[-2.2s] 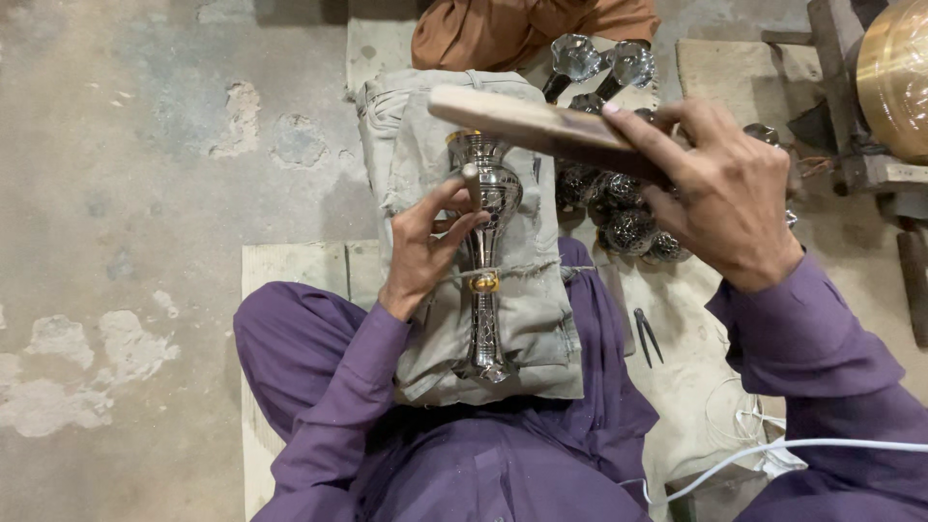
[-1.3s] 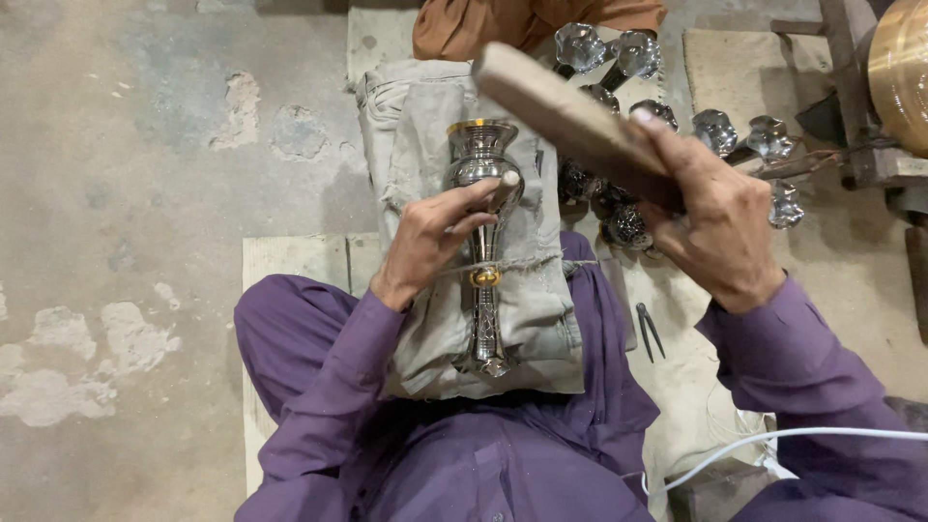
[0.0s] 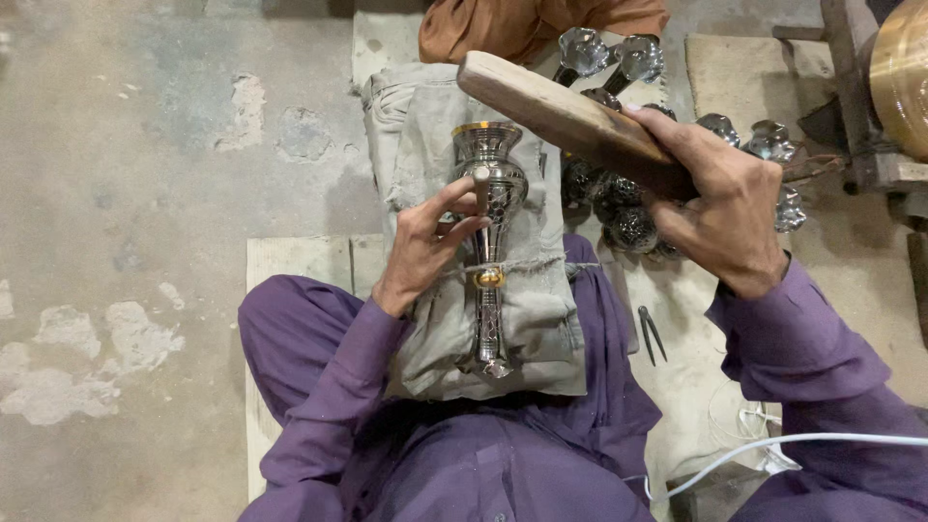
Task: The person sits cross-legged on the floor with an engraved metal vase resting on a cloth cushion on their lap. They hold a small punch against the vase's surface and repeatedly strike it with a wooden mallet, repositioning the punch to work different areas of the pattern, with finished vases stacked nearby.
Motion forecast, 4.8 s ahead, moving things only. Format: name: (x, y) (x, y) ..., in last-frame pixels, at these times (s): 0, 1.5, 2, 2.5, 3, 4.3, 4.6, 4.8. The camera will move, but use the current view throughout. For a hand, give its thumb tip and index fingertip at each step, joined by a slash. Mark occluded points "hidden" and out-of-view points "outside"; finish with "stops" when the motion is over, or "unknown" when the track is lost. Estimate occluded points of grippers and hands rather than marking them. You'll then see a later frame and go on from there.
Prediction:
flat wooden mallet: (594, 130) (518, 110) (600, 164) (538, 124) (559, 107) (593, 215) (599, 203) (588, 197)
small engraving punch: (481, 193) (450, 192) (470, 186) (473, 187) (486, 188) (514, 222) (522, 219) (513, 215)
left hand: (482, 222)/(477, 173) (474, 222)/(447, 187) (480, 216)/(465, 175) (482, 215)/(465, 173) (484, 220)/(477, 174) (496, 234)/(517, 205) (490, 233)/(520, 208) (495, 236)/(514, 199)
right hand: (651, 174)/(640, 105) (609, 155)/(556, 88) (641, 180)/(591, 129) (626, 173)/(576, 98) (628, 173)/(598, 106) (619, 229)/(636, 191) (624, 231)/(651, 184) (626, 215)/(625, 172)

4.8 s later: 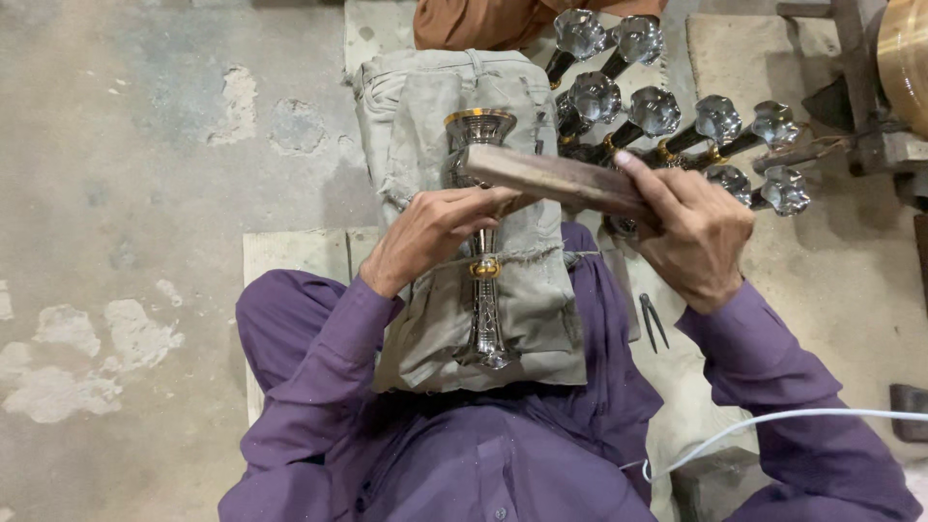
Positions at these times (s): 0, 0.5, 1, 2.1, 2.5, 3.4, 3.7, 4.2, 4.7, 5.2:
flat wooden mallet: (587, 184) (615, 88) (534, 105) (564, 127) (554, 97) (570, 155) (565, 157) (566, 158) (597, 231) (672, 206)
small engraving punch: (510, 204) (478, 187) (467, 187) (464, 186) (465, 184) (483, 194) (496, 191) (508, 197) (516, 233) (428, 179)
left hand: (493, 226)/(512, 188) (475, 219)/(469, 171) (482, 223)/(463, 175) (479, 218)/(455, 171) (477, 217)/(455, 172) (480, 224)/(474, 174) (481, 226)/(485, 172) (489, 230)/(503, 180) (476, 238)/(518, 215) (455, 217)/(421, 167)
right hand: (626, 202)/(625, 158) (643, 162)/(649, 80) (629, 155)/(574, 78) (635, 158)/(592, 85) (639, 155)/(605, 83) (627, 174)/(603, 112) (639, 186)/(616, 141) (628, 198)/(630, 163) (625, 239)/(631, 222) (560, 287)/(581, 239)

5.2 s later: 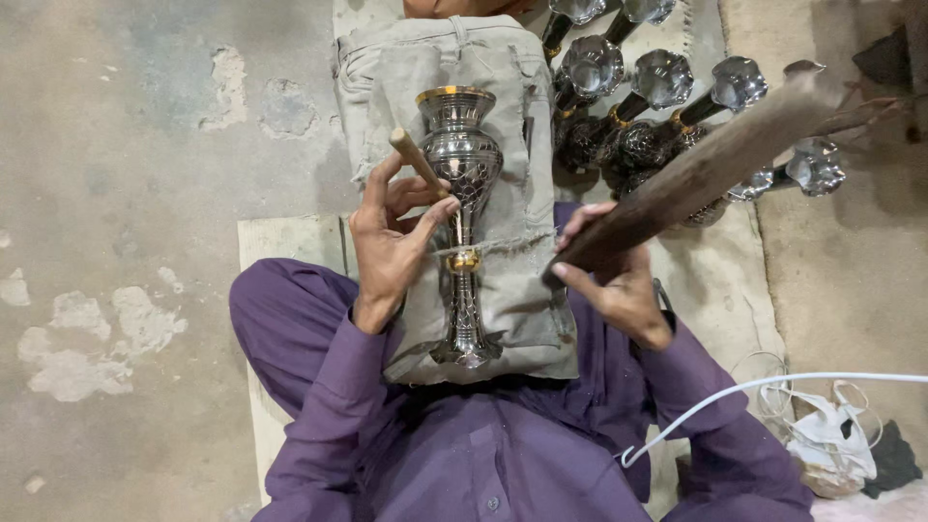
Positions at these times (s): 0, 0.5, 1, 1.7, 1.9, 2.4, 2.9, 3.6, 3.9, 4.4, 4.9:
flat wooden mallet: (682, 186) (587, 106) (503, 90) (541, 125) (575, 123) (534, 101) (528, 108) (566, 146) (579, 145) (645, 188) (603, 155)
small engraving punch: (418, 161) (434, 167) (429, 169) (414, 183) (415, 173) (423, 173) (437, 164) (471, 164) (503, 158) (524, 190) (460, 162)
left hand: (447, 201)/(409, 148) (449, 202)/(428, 156) (450, 202)/(422, 156) (446, 205)/(404, 171) (444, 203)/(403, 162) (447, 199)/(415, 158) (452, 198)/(429, 155) (462, 200)/(464, 148) (474, 200)/(490, 150) (480, 202)/(524, 170) (463, 202)/(453, 145)
right hand: (559, 273)/(582, 223) (593, 182)/(618, 105) (602, 122)/(536, 41) (571, 119)/(510, 69) (608, 118)/(550, 73) (623, 130)/(579, 54) (605, 143)/(584, 74) (631, 186)/(616, 130) (631, 203)/(632, 148) (615, 239)/(631, 217) (615, 226)/(634, 166)

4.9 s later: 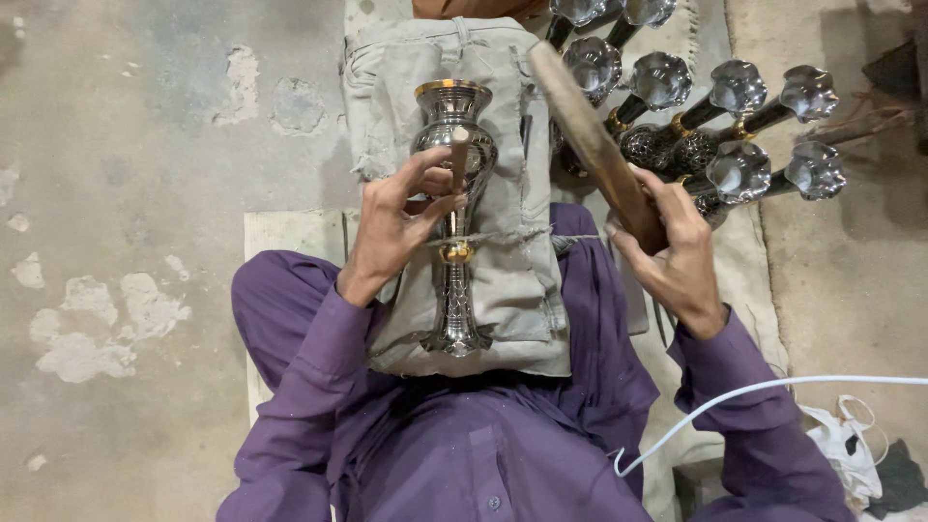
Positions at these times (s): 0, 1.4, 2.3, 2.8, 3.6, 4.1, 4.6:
flat wooden mallet: (602, 157) (528, 103) (556, 105) (559, 125) (653, 176) (709, 259) (636, 99)
small engraving punch: (460, 160) (425, 167) (445, 163) (449, 163) (510, 192) (373, 94) (416, 101)
left hand: (462, 200)/(453, 143) (453, 200)/(416, 160) (458, 198)/(433, 153) (456, 201)/(436, 150) (475, 217)/(507, 173) (410, 146)/(370, 89) (451, 142)/(408, 90)
right hand: (613, 228)/(632, 168) (576, 101)/(500, 46) (626, 130)/(583, 68) (625, 139)/(581, 78) (615, 228)/(637, 199) (576, 291)/(603, 267) (620, 188)/(641, 123)

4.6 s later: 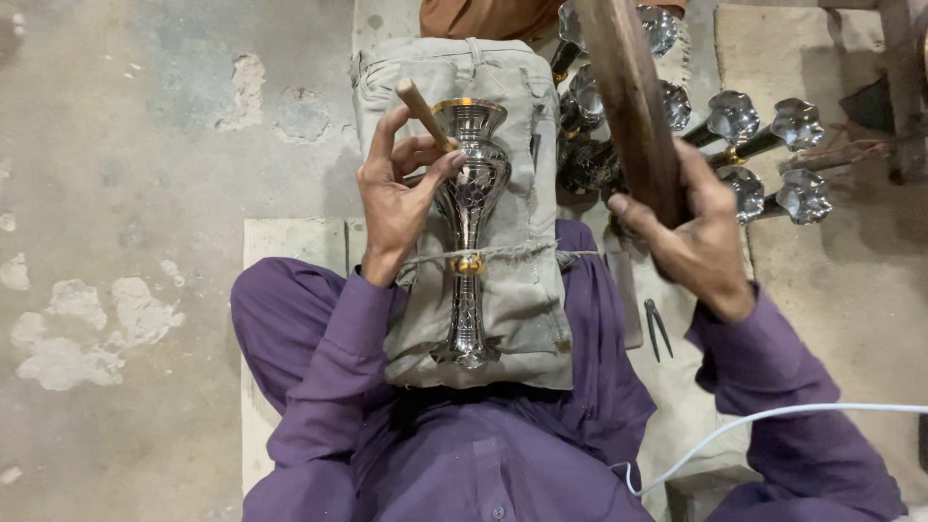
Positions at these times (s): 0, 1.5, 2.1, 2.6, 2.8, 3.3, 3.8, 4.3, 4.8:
flat wooden mallet: (638, 123) (638, 54) (632, 74) (626, 106) (645, 132) (676, 252) (665, 299) (533, 309) (451, 341)
small engraving punch: (425, 116) (438, 123) (458, 106) (481, 123) (478, 120) (437, 224) (396, 325) (357, 424) (225, 276)
left hand: (458, 156)/(417, 104) (468, 155)/(431, 109) (469, 157)/(456, 94) (467, 163)/(481, 102) (468, 151)/(469, 93) (515, 477)/(522, 482) (514, 508)/(511, 518) (441, 408)/(440, 424) (240, 273)/(249, 265)
right hand: (621, 206)/(642, 146) (652, 56)/(592, 3) (691, 101)/(635, 24) (685, 132)/(669, 60) (684, 156)/(663, 95) (611, 271)/(634, 254) (595, 288)/(614, 286) (539, 331)/(540, 295) (496, 346)/(464, 316)

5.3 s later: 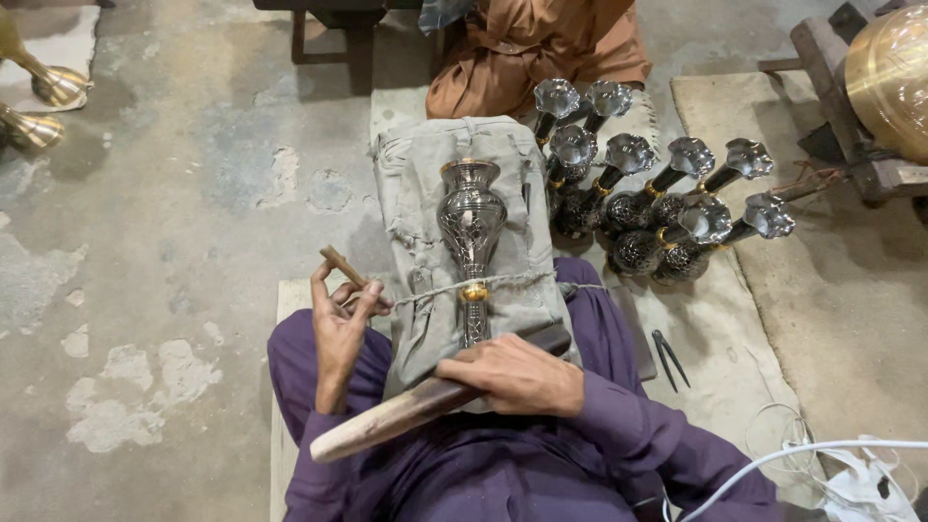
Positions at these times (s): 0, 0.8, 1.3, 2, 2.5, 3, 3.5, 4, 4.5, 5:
flat wooden mallet: (435, 397) (594, 228) (580, 214) (554, 169) (513, 170) (541, 164) (515, 148) (501, 157) (505, 170) (534, 161)
small engraving punch: (349, 271) (449, 227) (474, 227) (471, 229) (449, 237) (441, 236) (438, 235) (443, 233) (454, 232) (472, 224)
left hand: (373, 281)/(338, 253) (466, 261)/(439, 212) (478, 261)/(469, 214) (480, 258)/(466, 217) (473, 260)/(441, 228) (469, 255)/(432, 223) (467, 257)/(433, 226) (469, 255)/(435, 225) (468, 258)/(442, 222) (473, 262)/(461, 216)
right hand: (479, 391)/(447, 375) (596, 303)/(603, 261) (626, 253)/(599, 193) (610, 192)/(555, 134) (548, 162)/(486, 134) (583, 183)/(522, 129) (574, 165)/(523, 115) (560, 166)/(505, 120) (576, 187)/(534, 128) (604, 197)/(584, 149)

